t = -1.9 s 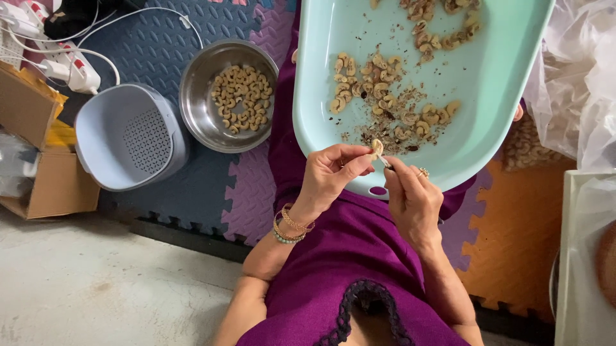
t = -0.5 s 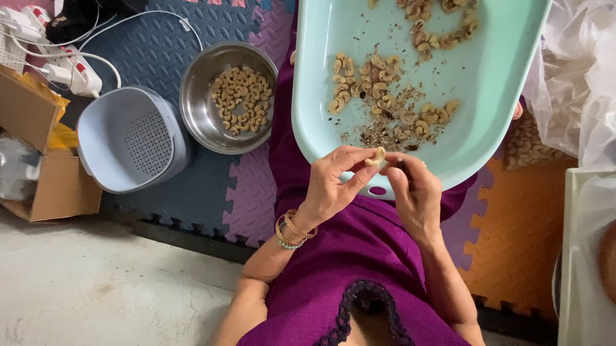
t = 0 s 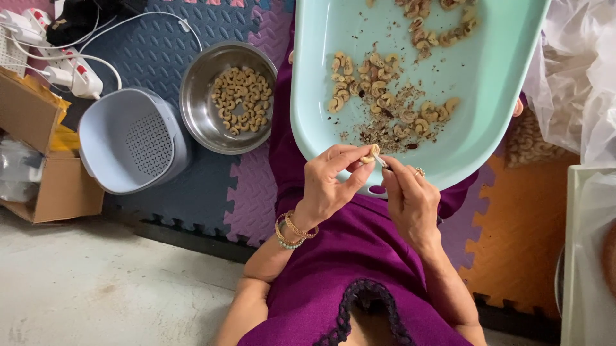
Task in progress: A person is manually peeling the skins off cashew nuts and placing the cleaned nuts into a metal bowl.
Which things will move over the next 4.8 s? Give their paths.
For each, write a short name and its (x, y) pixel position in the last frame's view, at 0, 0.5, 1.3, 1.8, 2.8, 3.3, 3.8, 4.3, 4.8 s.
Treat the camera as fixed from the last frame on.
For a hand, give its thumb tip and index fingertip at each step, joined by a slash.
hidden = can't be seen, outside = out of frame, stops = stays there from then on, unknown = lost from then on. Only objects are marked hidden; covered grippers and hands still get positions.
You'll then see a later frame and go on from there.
small black-handled peeling knife: (387, 166) (396, 167) (387, 166) (393, 168) (424, 152) (488, 147) (494, 152) (472, 151) (422, 147)
cashew nut: (372, 154) (372, 158) (370, 160) (374, 155) (359, 150) hidden hidden hidden hidden
cashew nut: hidden hidden hidden hidden hidden hidden hidden (450, 106) (419, 130)
left hand: (375, 165)/(373, 147) (375, 167)/(374, 152) (374, 171)/(372, 155) (366, 165)/(375, 156) (347, 149)/(364, 149) (249, 102)/(215, 77) (439, 104)/(441, 104) (443, 112)/(457, 101) (412, 150)/(425, 120)
right hand: (388, 169)/(381, 156) (399, 170)/(390, 158) (389, 169)/(382, 156) (394, 172)/(386, 161) (426, 161)/(417, 149) (487, 153)/(475, 140) (495, 158)/(483, 145) (472, 158)/(461, 144) (426, 155)/(416, 142)

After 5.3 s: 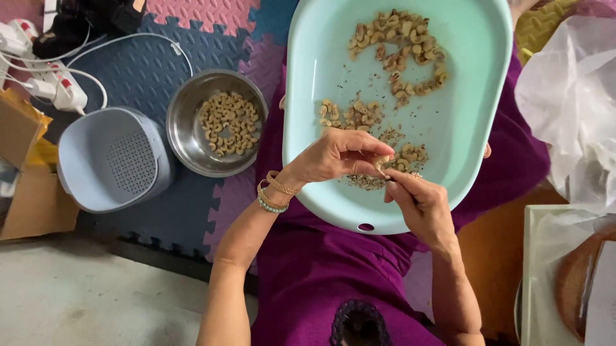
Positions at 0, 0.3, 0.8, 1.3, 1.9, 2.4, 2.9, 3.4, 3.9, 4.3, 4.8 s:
small black-handled peeling knife: (387, 178) (384, 175) (391, 172) (409, 168) (414, 164) (410, 167) (415, 166) (408, 164) (412, 166) (409, 162) (424, 167)
cashew nut: (383, 160) (380, 161) (385, 154) (403, 155) (407, 153) (405, 158) (408, 155) (408, 153) (409, 148) (405, 146) (402, 146)
left hand: (376, 174)/(389, 151) (375, 175)/(387, 153) (378, 171)/(390, 145) (395, 165)/(412, 144) (400, 166)/(413, 144) (397, 167)/(411, 148) (399, 166)/(413, 147) (397, 163)/(411, 144) (403, 162)/(414, 140) (400, 160)/(409, 137) (393, 142)/(403, 138)
right hand: (393, 185)/(383, 178) (391, 182)/(382, 170) (396, 175)/(386, 161) (417, 173)/(407, 166) (422, 168)/(411, 157) (417, 174)/(406, 167) (421, 171)/(414, 157) (416, 170)/(405, 163) (417, 172)/(412, 159) (413, 166)/(410, 153) (414, 164)/(418, 150)

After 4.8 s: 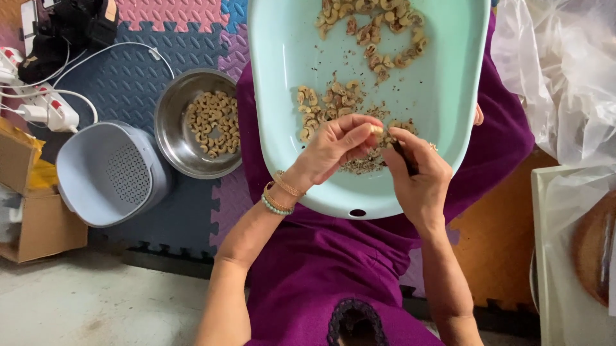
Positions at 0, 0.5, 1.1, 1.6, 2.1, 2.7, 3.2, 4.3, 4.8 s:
mint green plastic basin: (367, 84) (367, 84) (367, 84) (367, 84) (367, 84) (367, 84) (380, 88) (385, 103) (383, 104)
small black-handled peeling knife: (400, 150) (399, 140) (432, 146) (459, 147) (455, 151) (456, 176) (443, 203) (457, 217) (371, 160)
cashew nut: (376, 130) (384, 139) (364, 140) hidden hidden hidden hidden hidden hidden
cashew nut: hidden hidden hidden hidden hidden (335, 100) (274, 97) (277, 101) (349, 142)
left hand: (366, 128)/(378, 122) (378, 147)/(384, 137) (361, 149)/(363, 139) (244, 111)/(229, 89) (391, 119)/(400, 116) (330, 110)/(335, 97) (280, 101)/(277, 90) (279, 110)/(276, 97) (342, 152)/(350, 135)
right hand: (390, 148)/(393, 133) (389, 144)/(382, 148) (425, 152)/(416, 144) (453, 151)/(443, 142) (444, 154)/(441, 145) (437, 167)/(470, 151) (430, 187)/(458, 172) (443, 202)/(466, 181) (379, 170)/(366, 147)

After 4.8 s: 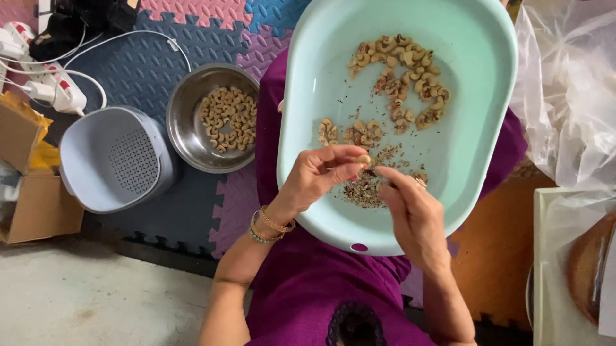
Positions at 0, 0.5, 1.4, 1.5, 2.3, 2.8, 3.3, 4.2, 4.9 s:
small black-handled peeling knife: (382, 179) (388, 178) (417, 176) (424, 172) (389, 168) (389, 167) (387, 166) (382, 171) (380, 166)
cashew nut: (363, 160) (374, 164) (383, 163) (384, 166) (371, 154) (372, 155) (372, 152) stops
left hand: (355, 169)/(365, 154) (368, 173)/(378, 156) (378, 173)/(385, 149) (382, 176)/(390, 158) (366, 164)/(373, 144) (364, 161)/(374, 146) (362, 160)/(375, 143) (369, 167)/(371, 146) (366, 165)/(368, 144)
right hand: (389, 189)/(379, 166) (393, 184)/(384, 167) (391, 162)/(389, 161) (391, 162)/(388, 165) (393, 173)/(381, 158) (391, 172)/(382, 156) (393, 170)/(374, 162) (385, 175)/(377, 163) (385, 168)/(380, 156)

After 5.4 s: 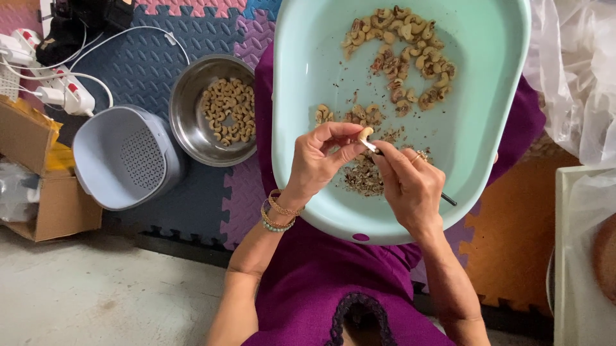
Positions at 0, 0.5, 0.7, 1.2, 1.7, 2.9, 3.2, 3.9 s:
left hand: (366, 150)/(361, 130) (364, 150)/(364, 132) (358, 149)/(361, 127) (356, 150)/(361, 131) (353, 152)/(357, 133) (352, 140)/(359, 123) (358, 147)/(364, 129) (357, 142)/(367, 127)
right hand: (383, 155)/(375, 144) (390, 148)/(383, 134) (383, 158)/(373, 149) (379, 160)/(372, 152) (376, 159)/(367, 150) (387, 152)/(375, 139) stops

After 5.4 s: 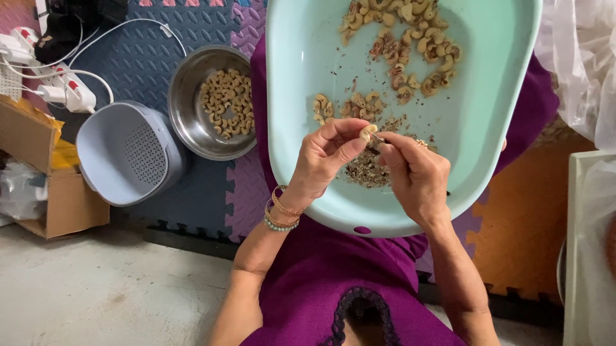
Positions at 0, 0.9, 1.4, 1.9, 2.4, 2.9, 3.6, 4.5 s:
left hand: (364, 143)/(367, 124) (356, 136)/(366, 124) (354, 137)/(364, 125) (357, 135)/(367, 125) (355, 133)/(366, 118) (361, 137)/(367, 125) stops
right hand: (388, 143)/(377, 135) (388, 145)/(377, 137) (388, 144)/(377, 136) (383, 147)/(369, 146) (385, 146)/(376, 137) (386, 142)/(383, 130) (389, 142)/(384, 131) (384, 141)/(374, 138)

